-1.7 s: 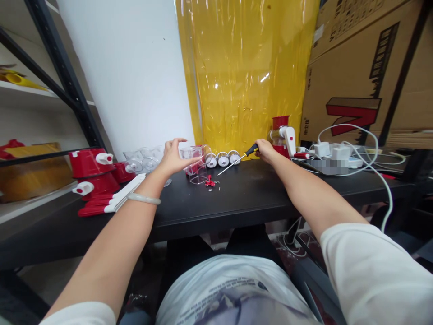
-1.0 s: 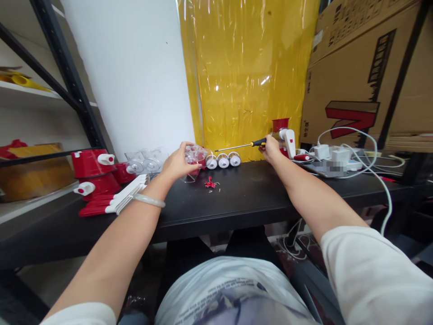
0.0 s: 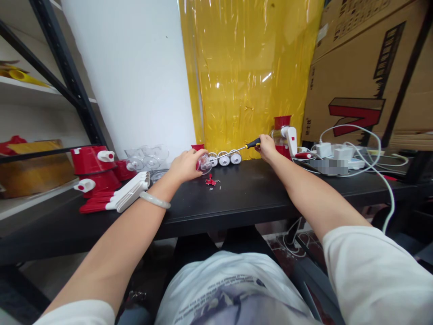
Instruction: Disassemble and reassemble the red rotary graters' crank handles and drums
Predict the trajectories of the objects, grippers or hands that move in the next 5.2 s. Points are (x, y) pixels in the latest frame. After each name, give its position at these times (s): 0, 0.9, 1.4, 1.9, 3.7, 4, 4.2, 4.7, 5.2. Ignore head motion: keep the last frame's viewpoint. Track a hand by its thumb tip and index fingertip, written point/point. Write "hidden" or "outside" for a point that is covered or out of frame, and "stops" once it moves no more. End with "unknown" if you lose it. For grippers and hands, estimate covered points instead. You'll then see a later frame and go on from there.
right hand: (259, 136)/(261, 139) (254, 139)/(256, 142) (253, 142)/(254, 146) (252, 139)/(254, 145) (252, 141)/(254, 143) (248, 137)/(253, 144) (251, 142)/(254, 142) (249, 140)/(254, 145) (249, 136)/(254, 145)

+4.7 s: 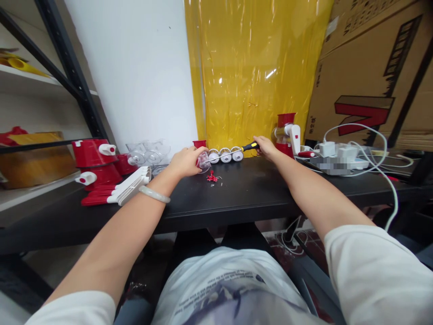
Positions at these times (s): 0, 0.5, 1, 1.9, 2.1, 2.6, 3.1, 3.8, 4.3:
black and yellow screwdriver: (237, 150) (237, 152) (237, 151) (234, 152) (235, 155) stops
right hand: (252, 137)/(256, 142) (251, 133)/(256, 142) (256, 132)/(256, 141) (249, 139)/(255, 143) (251, 138)/(254, 143) (253, 138)/(256, 143) (248, 148)/(252, 151) (248, 142)/(252, 147) (248, 140)/(251, 148)

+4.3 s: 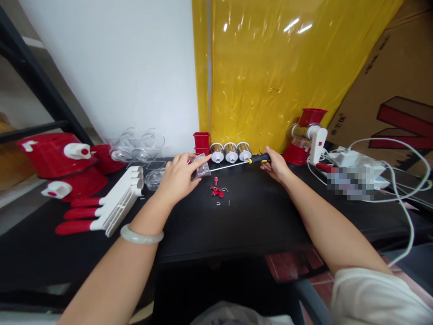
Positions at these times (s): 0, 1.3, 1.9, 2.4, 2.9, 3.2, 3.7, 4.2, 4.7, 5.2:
right hand: (263, 147)/(264, 156) (266, 150)/(268, 154) (267, 147)/(267, 151) stops

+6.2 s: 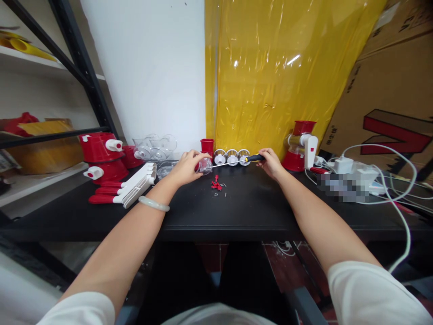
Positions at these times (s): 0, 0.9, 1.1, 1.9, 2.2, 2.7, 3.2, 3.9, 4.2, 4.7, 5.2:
right hand: (257, 151)/(262, 152) (258, 146)/(262, 155) (258, 150)/(261, 153) (260, 152)/(261, 152) (263, 144)/(260, 155) (258, 153)/(261, 152) (258, 150)/(261, 153) (259, 153)/(261, 151) (262, 145)/(261, 154) (260, 150)/(261, 152) (257, 151)/(260, 152)

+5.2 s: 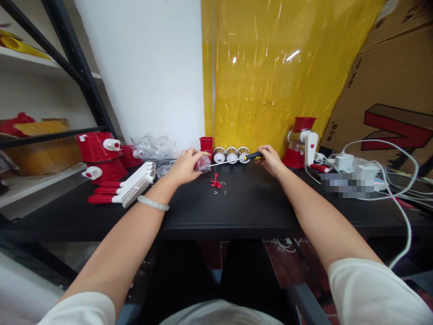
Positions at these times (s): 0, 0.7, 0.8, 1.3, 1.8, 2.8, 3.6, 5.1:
clear plastic grater housing: (204, 163) (203, 163) (203, 164) (203, 161) (200, 160) (198, 158) (195, 156) (200, 162)
left hand: (201, 171)/(209, 155) (200, 171)/(209, 156) (200, 171)/(210, 156) (203, 171)/(205, 150) (203, 168)/(197, 148) (201, 162)/(197, 149) (197, 162)/(194, 148) (203, 165)/(198, 152)
right hand: (256, 148)/(260, 149) (256, 148)/(260, 149) (257, 149)/(259, 149) (260, 147)/(263, 148) (259, 143)/(263, 150) (261, 146)/(261, 152) (257, 145)/(256, 156) (263, 141)/(263, 148)

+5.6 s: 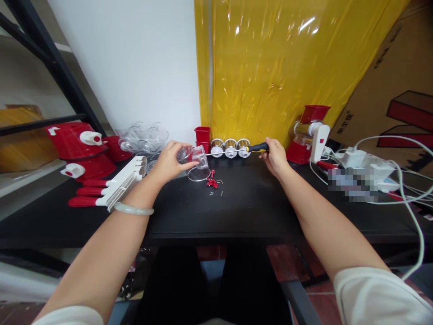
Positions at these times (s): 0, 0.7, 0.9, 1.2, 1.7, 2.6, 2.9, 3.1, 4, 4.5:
black and yellow screwdriver: (237, 151) (238, 150) (239, 148) (243, 149) (245, 149) stops
clear plastic grater housing: (194, 161) (194, 162) (197, 160) (202, 159) stops
left hand: (197, 163)/(192, 148) (199, 162)/(194, 148) (200, 162)/(196, 147) (205, 160)/(201, 145) stops
right hand: (264, 135)/(268, 144) (265, 135)/(268, 142) (267, 136)/(266, 142) (271, 131)/(270, 143) (272, 141)/(274, 146) (287, 135)/(276, 146) (280, 139)/(274, 144) (284, 134)/(275, 146) (276, 139)/(275, 144) (275, 141)/(275, 145)

